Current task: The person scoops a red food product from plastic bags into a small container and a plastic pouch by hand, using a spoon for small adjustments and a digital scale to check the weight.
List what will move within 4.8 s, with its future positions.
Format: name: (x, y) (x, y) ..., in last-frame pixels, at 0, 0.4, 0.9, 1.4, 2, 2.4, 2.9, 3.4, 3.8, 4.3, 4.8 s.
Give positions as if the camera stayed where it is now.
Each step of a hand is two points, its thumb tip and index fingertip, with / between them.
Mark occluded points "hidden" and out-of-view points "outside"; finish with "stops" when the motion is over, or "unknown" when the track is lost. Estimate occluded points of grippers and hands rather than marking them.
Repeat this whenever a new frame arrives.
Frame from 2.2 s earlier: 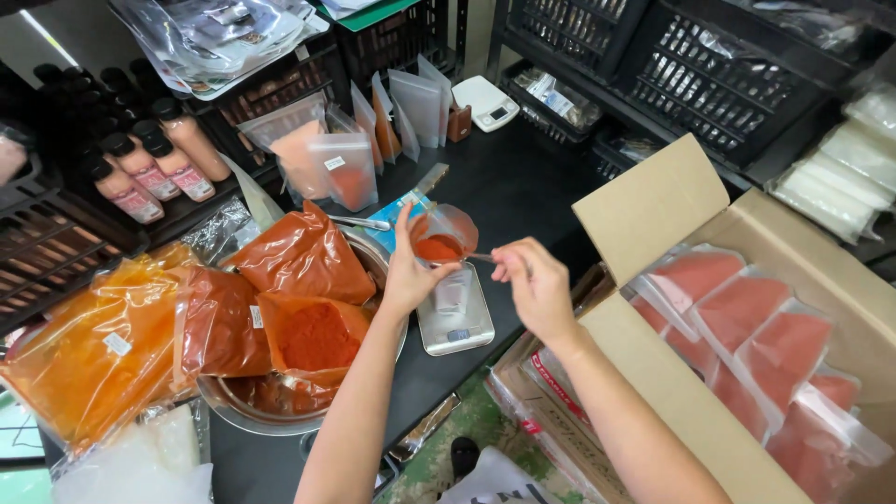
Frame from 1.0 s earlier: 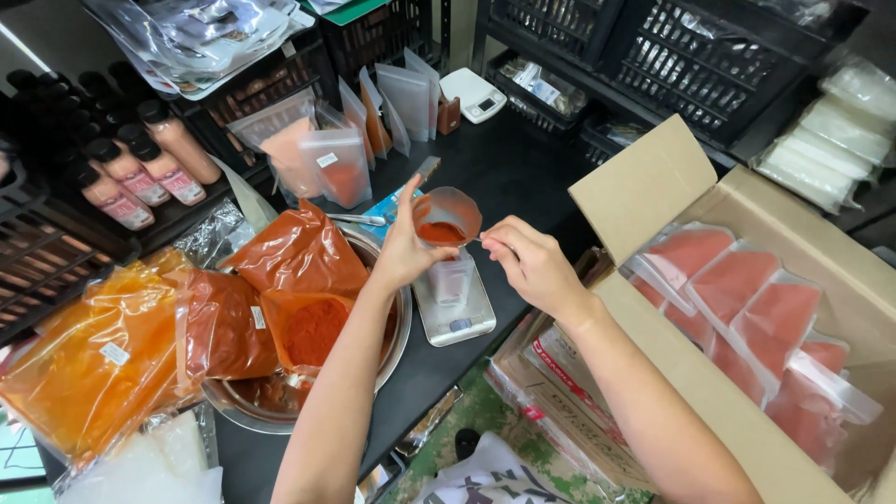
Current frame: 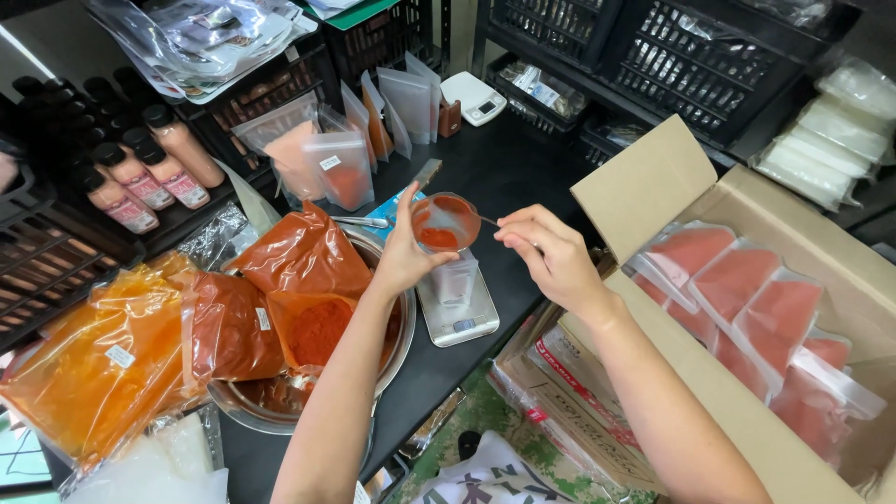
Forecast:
translucent plastic funnel: (447, 224) (448, 227) (442, 219) (445, 221) (443, 214) (405, 207) (235, 279) (232, 306) (259, 276) (404, 207) (445, 214)
long metal spoon: (490, 221) (493, 245) (490, 225) (488, 226) (491, 211) (538, 185) (360, 334) (356, 357) (385, 341) (405, 334) (472, 325)
left hand: (458, 256)/(416, 175) (456, 261)/(419, 181) (457, 255)/(411, 177) (455, 253)/(417, 179) (452, 246)/(413, 175) (424, 236)/(364, 183) (275, 306)/(161, 279) (266, 329)/(164, 299) (288, 303)/(194, 267) (420, 243)/(369, 169) (443, 252)/(426, 166)
right hand: (510, 231)/(496, 236) (509, 250)/(501, 243) (523, 238)/(509, 228) (523, 233)/(504, 223) (530, 218)/(507, 207) (604, 207)/(591, 206) (367, 336)/(366, 335) (393, 345)/(379, 360) (434, 329)/(417, 342) (456, 322)/(440, 333) (542, 317)/(524, 325)

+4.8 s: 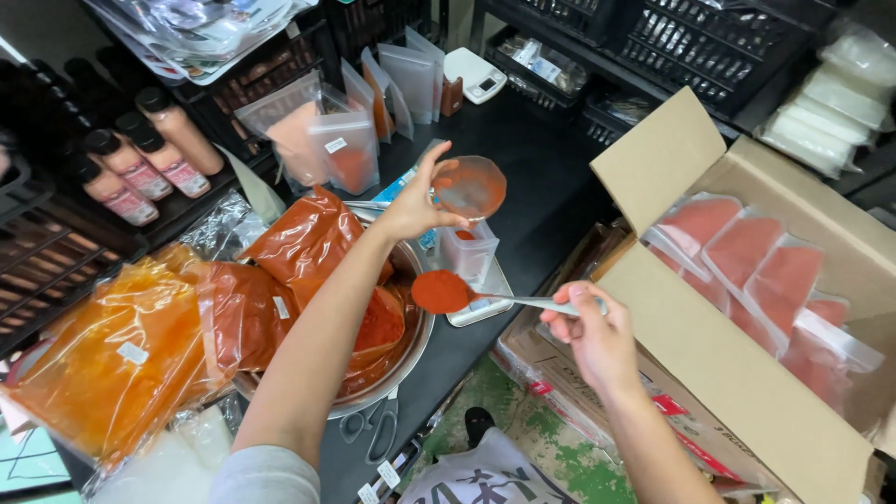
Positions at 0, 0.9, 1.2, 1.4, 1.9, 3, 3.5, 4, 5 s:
translucent plastic funnel: (469, 189) (472, 199) (474, 197) (476, 197) (423, 179) (400, 202) (465, 190) (475, 195) (468, 192)
long metal spoon: (504, 298) (522, 207) (515, 226) (517, 230) (446, 309) (423, 307) (566, 224) (534, 217) (551, 210)
left hand: (468, 228)/(448, 141) (465, 238)/(453, 154) (467, 235)/(452, 151) (469, 237)/(455, 151) (425, 226)/(384, 136) (404, 250)/(358, 159) (470, 236)/(440, 152) (473, 235)/(451, 153) (476, 231)/(450, 150)
right hand: (574, 288)/(557, 296) (546, 221)/(536, 228) (524, 242)/(519, 241) (527, 243)/(522, 243) (507, 283)/(488, 306) (470, 292)/(451, 307) (654, 220)/(633, 228) (585, 208)/(562, 222) (617, 208)/(592, 215)

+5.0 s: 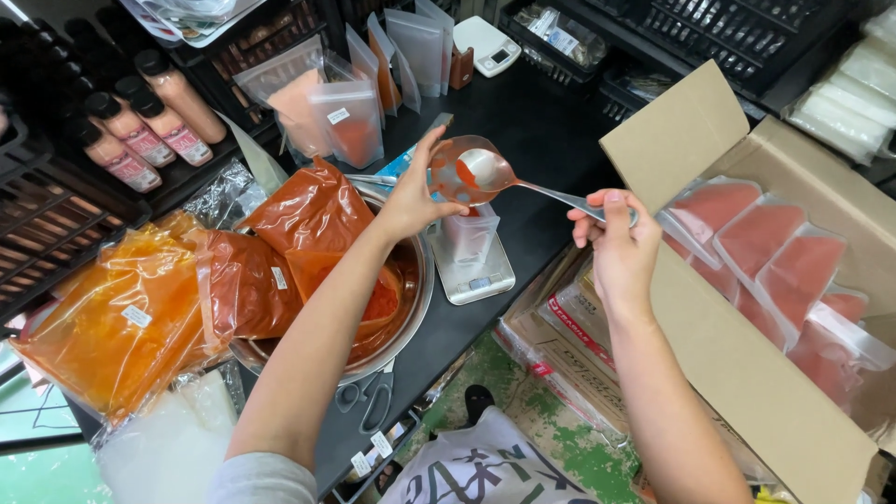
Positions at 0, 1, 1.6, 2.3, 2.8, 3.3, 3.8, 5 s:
translucent plastic funnel: (463, 171) (291, 338) (301, 338) stops
long metal spoon: (546, 192) (383, 314) (377, 321) stops
frosted zip pouch with red powder: (470, 237) (470, 237) (476, 265) (432, 348) (420, 351) (436, 351) (521, 256) (546, 186)
left hand: (470, 211)/(445, 126) (315, 362)/(243, 328) (407, 409)/(409, 396) (407, 381)/(396, 351) (413, 345)/(411, 351) (398, 344)/(400, 340) (425, 337)/(421, 332) (262, 462)/(242, 463)
right hand: (615, 192)/(589, 199) (396, 327)/(395, 324) (495, 266)/(497, 267) (450, 363)/(442, 324) (418, 345)/(428, 343) (476, 339)/(482, 337) (540, 222)/(543, 230) (298, 461)/(311, 462)

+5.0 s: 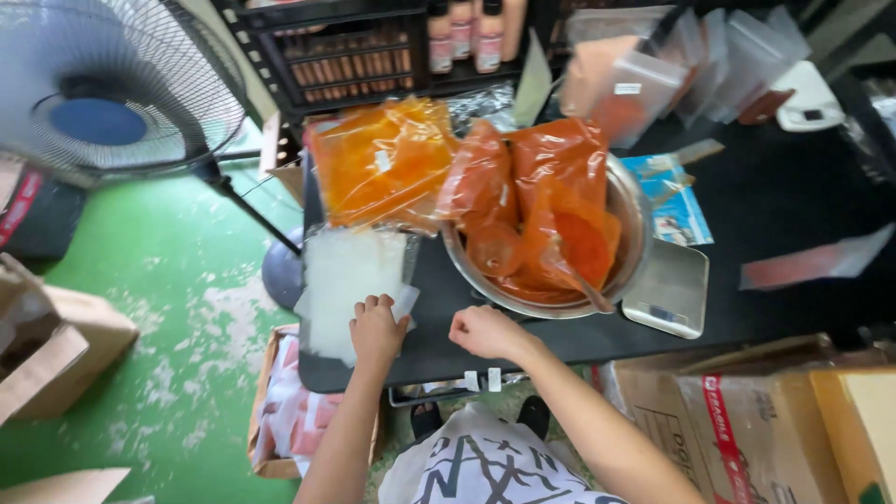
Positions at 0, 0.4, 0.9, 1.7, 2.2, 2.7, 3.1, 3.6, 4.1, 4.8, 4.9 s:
frosted zip pouch: (361, 297) (368, 296) (462, 248) (605, 216) (599, 234) (573, 224) (574, 271) (562, 288) (563, 297) (526, 358) (492, 361)
left hand: (404, 319)/(391, 309) (393, 304)/(397, 306) (491, 274)/(497, 280) (626, 283)/(635, 281) (591, 245)/(585, 253) (496, 210)/(465, 162) (477, 261)/(485, 253) (471, 260)/(500, 261) (486, 282)/(466, 274) (473, 336)/(447, 294) (518, 427)/(516, 323)
right hand: (453, 334)/(456, 343) (420, 316)/(416, 319) (496, 269)/(477, 263) (628, 275)/(616, 281) (592, 258)/(601, 252) (597, 266)/(606, 232) (617, 304)/(620, 269) (606, 314)/(605, 273) (605, 326)/(607, 278) (557, 369)/(554, 339) (518, 372)/(508, 352)

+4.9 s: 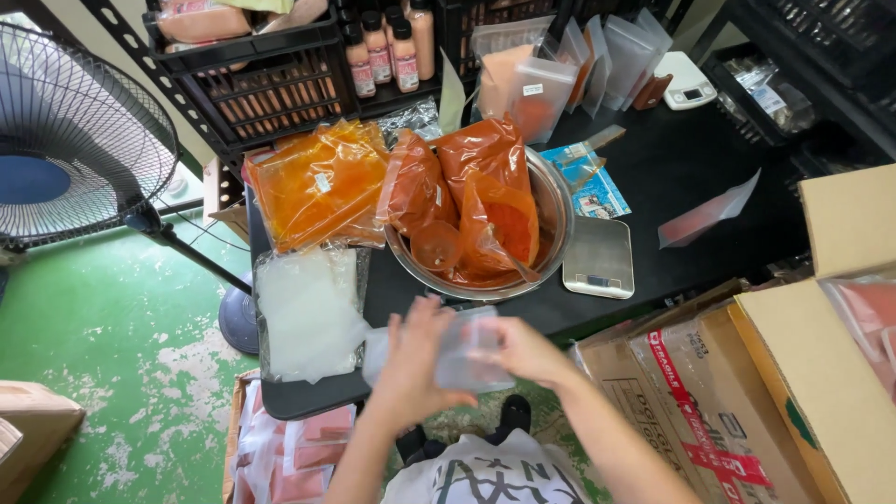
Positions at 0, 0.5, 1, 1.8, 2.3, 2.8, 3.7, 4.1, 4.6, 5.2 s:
translucent plastic funnel: (435, 246) (438, 245) (432, 260) (433, 256) (436, 253) (442, 256) (450, 264) (438, 266) (434, 269) (450, 262)
long metal spoon: (512, 262) (512, 262) (515, 250) (518, 231) (513, 251) (535, 252) (500, 288) (538, 225) (504, 252) (540, 244)
frosted zip pouch: (441, 351) (397, 343) (428, 305) (433, 303) (435, 300) (425, 303) (433, 307) (425, 309) stops
left hand: (476, 409)/(457, 312) (408, 335)/(391, 314) (456, 313)/(389, 262) (462, 302)/(402, 260) (461, 304)/(403, 260) (456, 302)/(406, 261) (465, 304)/(414, 268) (457, 305)/(403, 272) (452, 307)/(400, 276) (461, 306)/(412, 267)
right hand: (465, 355)/(454, 340) (467, 288)/(451, 275) (469, 293)/(454, 283) (528, 237)/(525, 232) (533, 265)/(524, 263) (567, 261)/(558, 260) (520, 306)/(509, 299) (560, 249)/(552, 238) (529, 262)/(518, 260) (582, 257)/(570, 255)

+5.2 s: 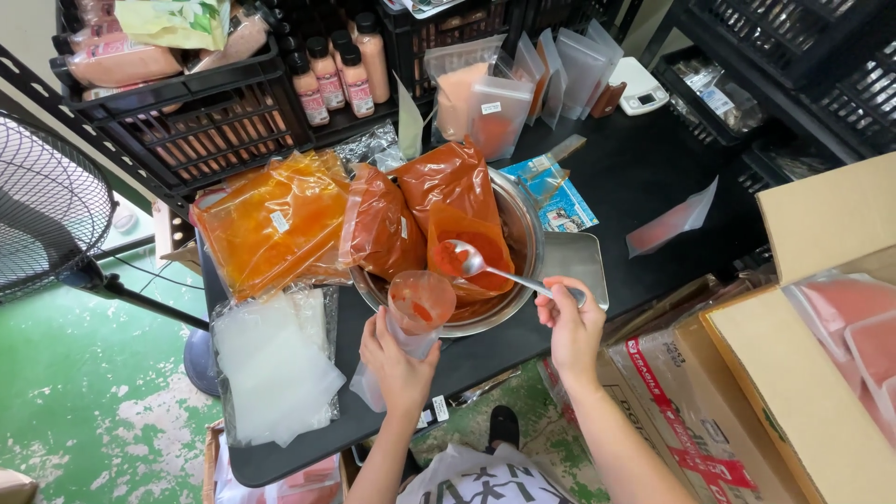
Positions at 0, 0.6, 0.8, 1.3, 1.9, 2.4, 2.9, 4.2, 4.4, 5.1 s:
translucent plastic funnel: (421, 300) (409, 307) (408, 306) (425, 299) (419, 306) (415, 309) (374, 308) (376, 312) (378, 311) (344, 323)
long metal spoon: (512, 277) (484, 275) (475, 283) (515, 276) (470, 309) (461, 346) (488, 271) (508, 246) (494, 245) (494, 261)
frosted zip pouch: (398, 350) (400, 352) (395, 354) (401, 348) (405, 353) (405, 356) (380, 350) (378, 351) (380, 351) (362, 355)
left hand: (437, 342)/(382, 309) (432, 345)/(372, 317) (429, 346)/(371, 317) (439, 342)/(385, 308) (438, 346)/(379, 312) (433, 344)/(373, 316) (408, 334)/(341, 315) (403, 332)/(339, 310) (404, 331)/(341, 310) (398, 338)/(307, 316)
right hand: (556, 287)/(544, 286) (488, 289)/(480, 277) (487, 292)/(479, 288) (558, 285)/(549, 284) (505, 329)/(488, 325) (493, 358)/(470, 361) (499, 277)/(494, 274) (517, 243)/(513, 244) (503, 240)/(497, 242) (521, 259)/(510, 262)

